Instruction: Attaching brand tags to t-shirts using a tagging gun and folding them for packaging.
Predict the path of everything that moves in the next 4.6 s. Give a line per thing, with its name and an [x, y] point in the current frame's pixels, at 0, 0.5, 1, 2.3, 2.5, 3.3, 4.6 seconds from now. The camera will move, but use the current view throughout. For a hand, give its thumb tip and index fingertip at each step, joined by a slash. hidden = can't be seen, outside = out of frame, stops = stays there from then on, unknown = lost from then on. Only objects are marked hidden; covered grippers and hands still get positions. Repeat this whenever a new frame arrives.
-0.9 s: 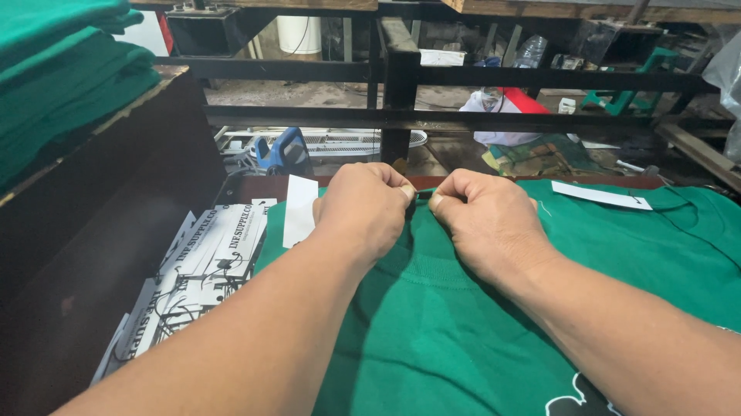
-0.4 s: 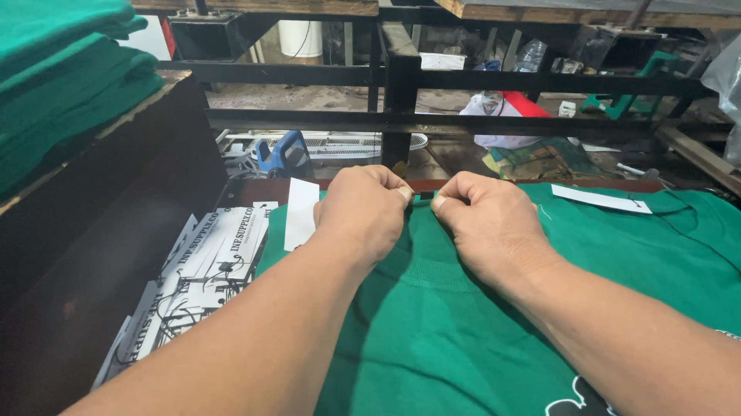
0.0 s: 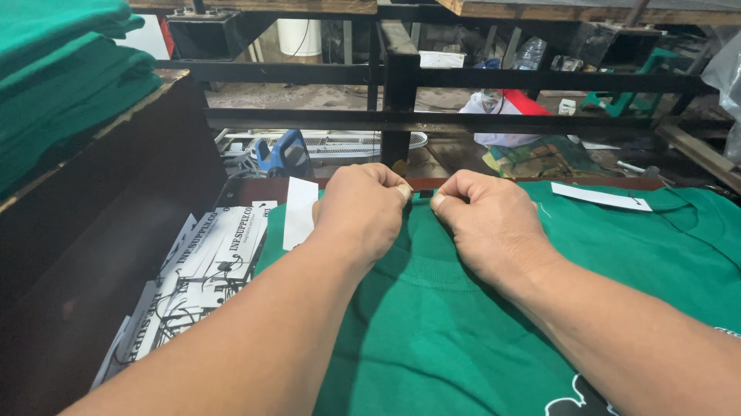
left hand: [393, 196]/[409, 202] [396, 195]/[412, 202] [403, 197]/[417, 204] [410, 203]/[419, 204] [404, 203]/[416, 205] [394, 196]/[407, 204] [392, 196]/[409, 205]

